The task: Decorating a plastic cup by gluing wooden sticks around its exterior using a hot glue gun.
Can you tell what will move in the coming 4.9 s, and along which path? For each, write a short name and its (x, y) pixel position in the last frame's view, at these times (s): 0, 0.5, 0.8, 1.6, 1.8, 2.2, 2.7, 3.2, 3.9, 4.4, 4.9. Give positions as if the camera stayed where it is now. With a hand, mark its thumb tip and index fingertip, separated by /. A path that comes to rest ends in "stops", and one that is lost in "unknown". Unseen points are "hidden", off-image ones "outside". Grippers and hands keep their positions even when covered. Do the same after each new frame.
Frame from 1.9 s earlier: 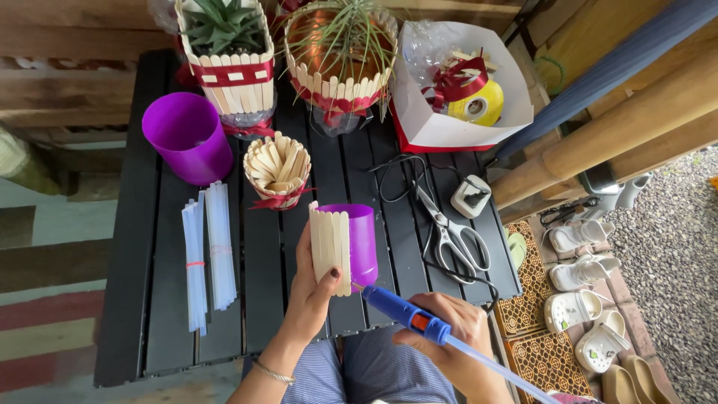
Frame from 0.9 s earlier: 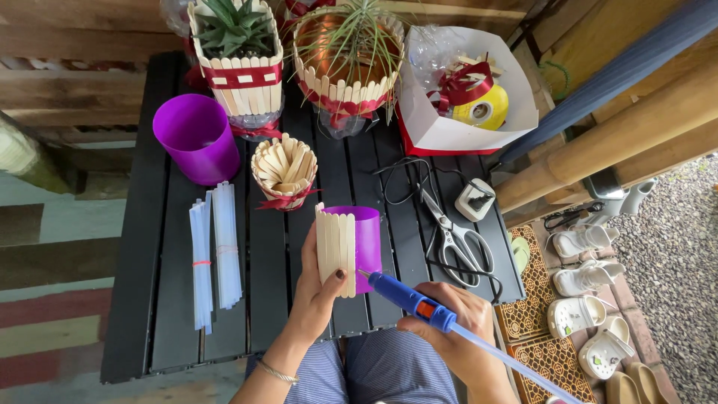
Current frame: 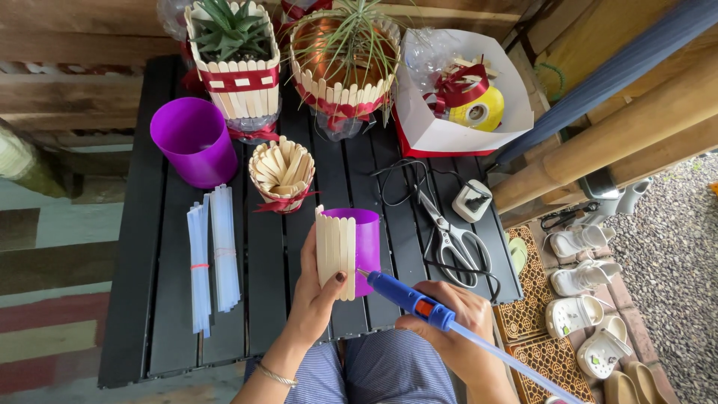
blue hot glue gun: (415, 302) (419, 272) (417, 265) (417, 273) (414, 271) (413, 268) (408, 283) (408, 305) (408, 328) (409, 320) (412, 290)
right hand: (397, 327)/(417, 297) (396, 295)/(418, 268) (397, 287)/(419, 257) (391, 290)/(421, 277) (387, 288)/(420, 277) (387, 286)/(425, 277) (383, 299)/(423, 290) (388, 328)/(418, 308) (387, 354)/(421, 330) (387, 342)/(421, 324) (386, 308)/(428, 301)

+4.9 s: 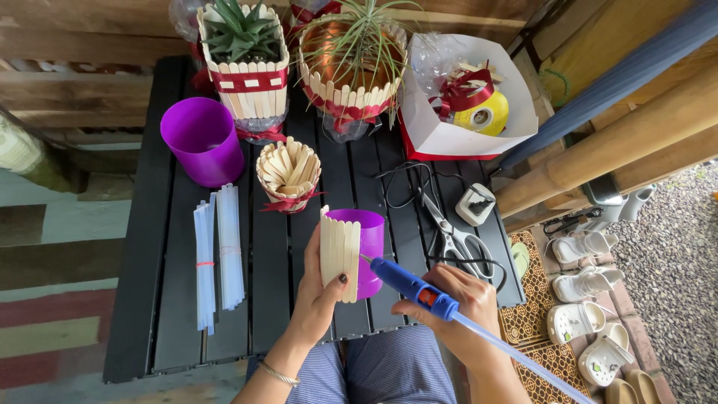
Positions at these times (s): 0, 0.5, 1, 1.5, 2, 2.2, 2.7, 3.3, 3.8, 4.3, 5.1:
purple cup partly covered with wooden sticks: (352, 254) (353, 255) (352, 254) (352, 253) (353, 254) (351, 255) (305, 270) (334, 273) (329, 273) (325, 266) (324, 249)
blue hot glue gun: (417, 290) (430, 270) (421, 285) (417, 305) (436, 271) (445, 243) (357, 237) (370, 270) stops
wooden craft stick: hidden hidden hidden hidden hidden hidden hidden hidden hidden (337, 156) (347, 266)
left hand: (344, 274)/(321, 225) (345, 275)/(322, 224) (343, 274)/(320, 225) (343, 273)/(321, 224) (345, 275)/(321, 225) (348, 285)/(316, 227) (310, 313)/(265, 243) (329, 305)/(305, 245) (323, 302)/(301, 242) (321, 293)/(298, 241) (332, 273)/(294, 223)
right hand: (390, 309)/(432, 302) (393, 287)/(433, 280) (387, 303)/(426, 294) (390, 323)/(425, 307) (400, 282)/(432, 273) (436, 242)/(433, 235) (367, 232)/(381, 229) (421, 274)/(423, 260) (302, 156)/(318, 154) (364, 140)/(367, 146) (352, 229)/(351, 214)

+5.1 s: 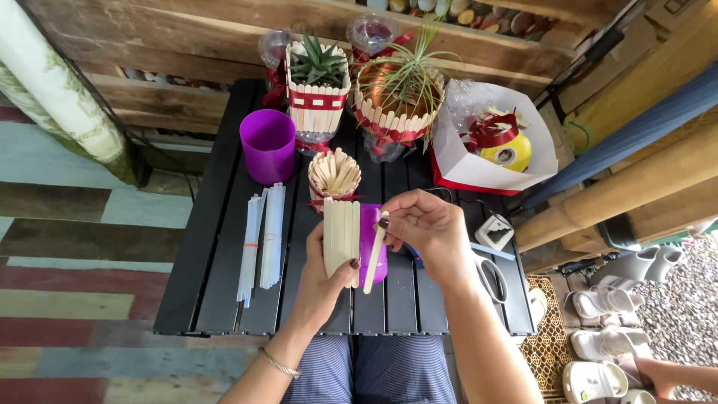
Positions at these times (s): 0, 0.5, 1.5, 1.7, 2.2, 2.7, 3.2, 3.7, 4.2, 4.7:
wooden craft stick: (375, 255) (404, 273) (386, 256) (383, 253) (376, 244) (374, 243) (373, 250) (372, 249) (378, 254) (379, 254)
left hand: (362, 259)/(332, 218) (356, 255)/(329, 220) (359, 261)/(338, 220) (359, 263)/(337, 220) (374, 281)/(333, 218) (375, 282)/(337, 220) (369, 280)/(342, 221) (374, 287)/(337, 221) stops
right hand: (384, 224)/(384, 211) (425, 226)/(420, 216) (396, 237)/(382, 212) (391, 233)/(377, 210) (379, 231)/(370, 193) (375, 228)/(383, 162) (375, 228)/(380, 161) (374, 230)/(379, 164) (392, 226)/(378, 208) (391, 227)/(381, 217)

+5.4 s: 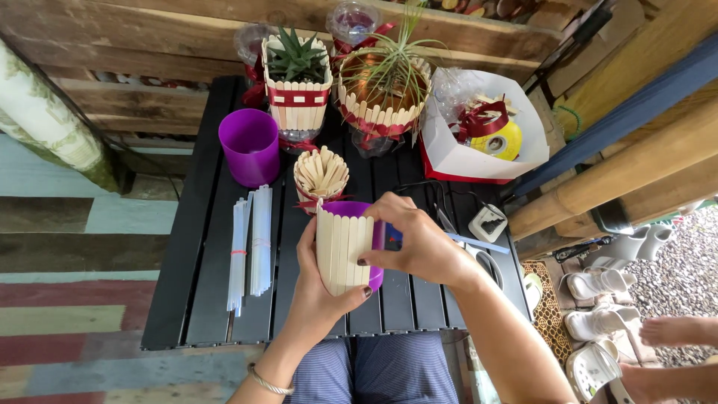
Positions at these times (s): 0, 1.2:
purple cup partly covered with wooden sticks: (350, 247) (359, 265)
wooden craft stick: (367, 251) (372, 283)
left hand: (366, 288)/(320, 219) (367, 299)/(342, 241)
right hand: (362, 260)/(360, 223) (373, 269)/(369, 246)

